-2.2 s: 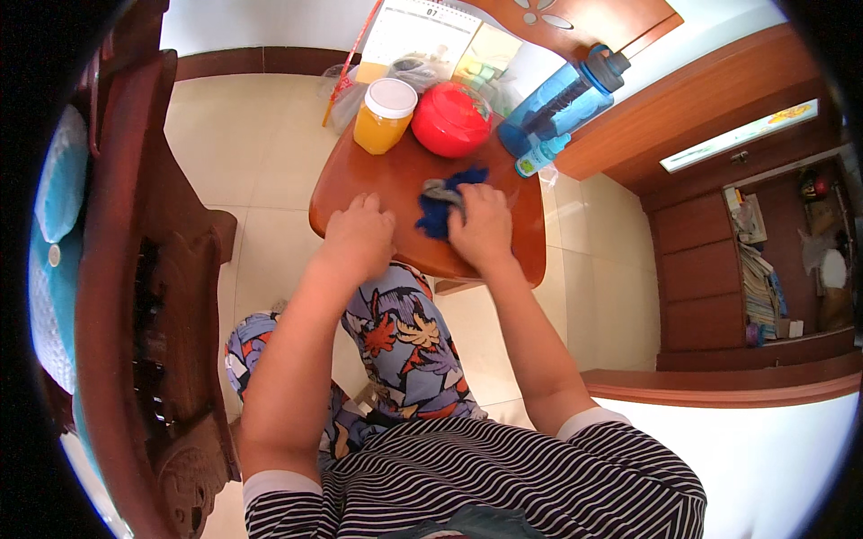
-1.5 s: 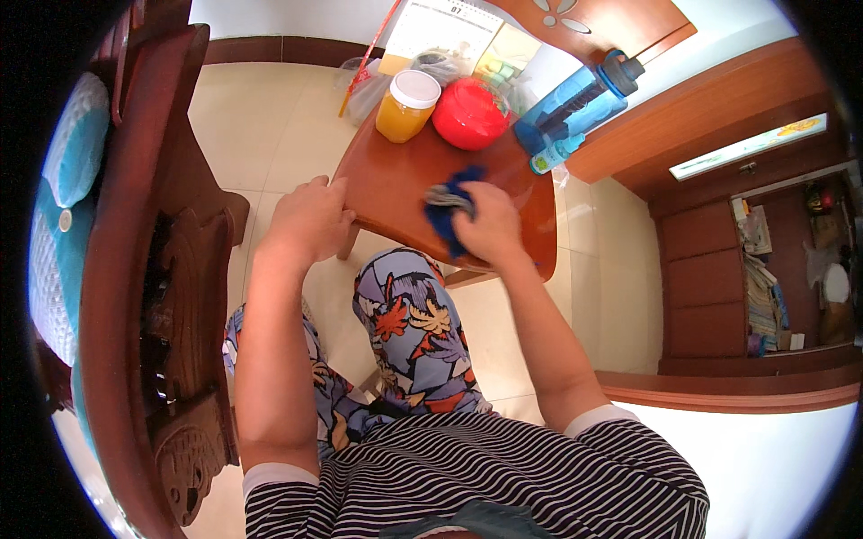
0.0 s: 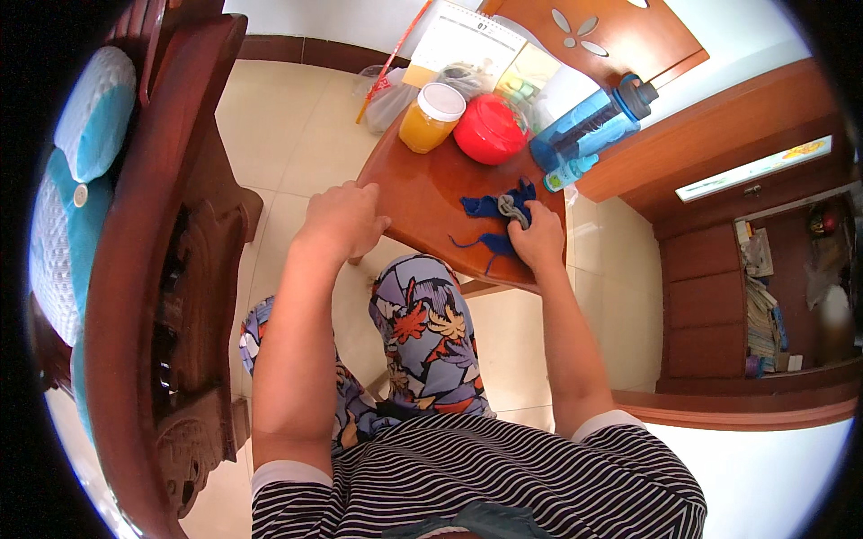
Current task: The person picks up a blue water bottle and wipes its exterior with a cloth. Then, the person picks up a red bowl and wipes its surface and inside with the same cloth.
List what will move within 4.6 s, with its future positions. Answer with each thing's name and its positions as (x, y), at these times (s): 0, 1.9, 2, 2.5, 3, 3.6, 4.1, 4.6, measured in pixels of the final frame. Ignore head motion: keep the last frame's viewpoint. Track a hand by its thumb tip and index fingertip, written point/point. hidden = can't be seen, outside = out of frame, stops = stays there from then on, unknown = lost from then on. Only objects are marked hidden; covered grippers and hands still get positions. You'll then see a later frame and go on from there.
blue and gray cloth: (503, 213) (488, 213) (488, 213) (486, 205) (484, 199) (540, 261) (433, 382) (416, 315)
red lidded bowl: (492, 128) (495, 146) (498, 150) (465, 192) (420, 243) (420, 357) (411, 361) (437, 371)
left hand: (378, 221)/(364, 208) (405, 223)/(387, 195) (423, 212)/(401, 172) (474, 202)/(446, 158) (408, 275)/(383, 201) (423, 385)/(384, 307) (442, 437)/(373, 333) (449, 422)/(396, 326)
right hand: (514, 222)/(525, 204) (492, 148)/(524, 105) (497, 158)/(528, 107) (459, 236)/(487, 139) (491, 200)/(511, 177) (564, 270)/(573, 243) (458, 426)/(468, 396) (443, 345)/(457, 293)

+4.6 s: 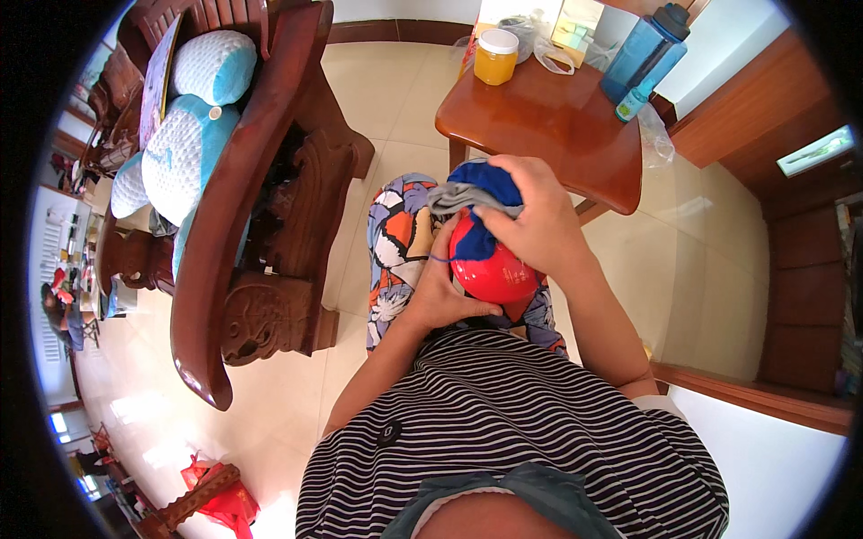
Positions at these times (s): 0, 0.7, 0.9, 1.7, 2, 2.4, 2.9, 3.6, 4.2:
blue and gray cloth: (476, 199) (462, 226) (495, 189) (503, 204) (509, 211) (461, 268) (480, 280) (488, 260) (509, 262)
red lidded bowl: (496, 260) (484, 277) (501, 259) (505, 267) (505, 266) (517, 238) (509, 240) (470, 234) (463, 252)
left hand: (501, 311)/(461, 212) (499, 309)/(486, 237) (501, 305)/(473, 215) (499, 310)/(472, 216) (500, 313)/(475, 218) (488, 276)/(482, 220) (493, 291)/(470, 214) (484, 310)/(455, 218) (453, 278)/(434, 220)
right hand: (486, 209)/(497, 162) (471, 246)/(465, 192) (502, 205)/(516, 153) (516, 233)/(515, 164) (525, 236)/(512, 191) (480, 309)/(450, 299) (502, 331)/(475, 320) (510, 311)/(492, 278) (523, 286)/(541, 245)

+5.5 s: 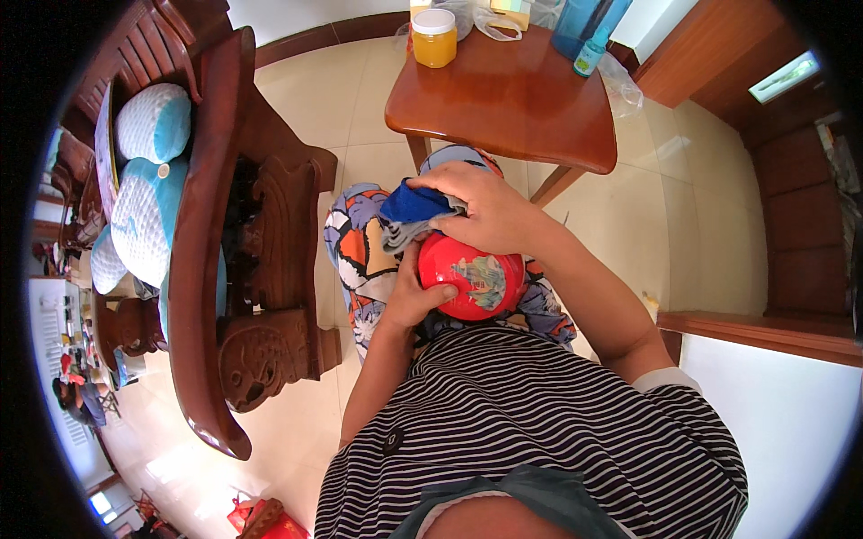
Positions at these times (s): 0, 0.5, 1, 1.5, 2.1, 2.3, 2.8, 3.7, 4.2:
blue and gray cloth: (415, 213) (524, 269) (414, 220) (523, 265) (452, 231) (492, 241) (470, 233) (466, 260) (537, 281)
red lidded bowl: (472, 274) (460, 272) (473, 281) (468, 282) (475, 293) (466, 295) (477, 294) (486, 308) (469, 295)
left hand: (457, 293)/(433, 231) (438, 280)/(433, 245) (447, 279)/(442, 247) (457, 281)/(445, 237) (454, 279)/(440, 248) (449, 293)/(450, 263) (462, 290)/(451, 245) (481, 327)/(474, 259) (450, 315)/(452, 256)
right hand: (440, 226)/(414, 184) (529, 314)/(543, 254) (436, 227)/(411, 187) (538, 304)/(543, 251) (478, 240)/(449, 197) (522, 268)/(513, 218) (490, 251)/(479, 197) (494, 276)/(469, 226) (558, 307)/(557, 251)

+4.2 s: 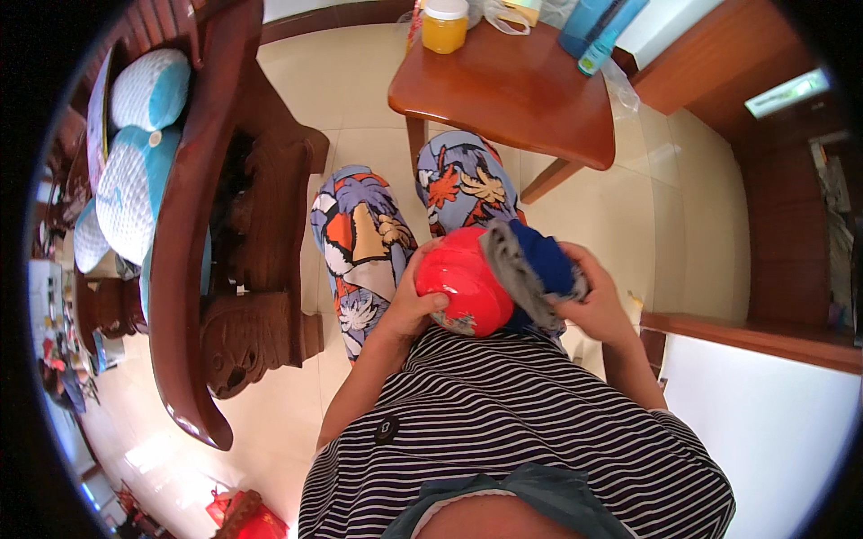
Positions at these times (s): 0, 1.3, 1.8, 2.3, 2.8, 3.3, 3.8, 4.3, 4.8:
blue and gray cloth: (534, 269) (532, 293) (453, 241) (539, 280) (508, 256) (543, 273) (584, 243) (543, 267) (548, 257)
red lidded bowl: (464, 280) (475, 295) (490, 303) (485, 293) (494, 304) (479, 289) (476, 279) (492, 286) (491, 287)
left hand: (445, 298)/(447, 241) (465, 319)/(472, 233) (470, 315)/(474, 248) (474, 320)/(481, 240) (477, 318)/(478, 240) (473, 326)/(459, 245) (456, 325)/(443, 217) (492, 338)/(466, 201) (491, 340)/(454, 226)
right hand: (553, 297)/(555, 241) (559, 330)/(543, 278) (466, 258)/(446, 232) (549, 306)/(542, 272) (522, 279)/(516, 251) (546, 299)/(550, 268) (615, 246)/(611, 209) (549, 286)/(542, 248) (554, 271)/(554, 236)

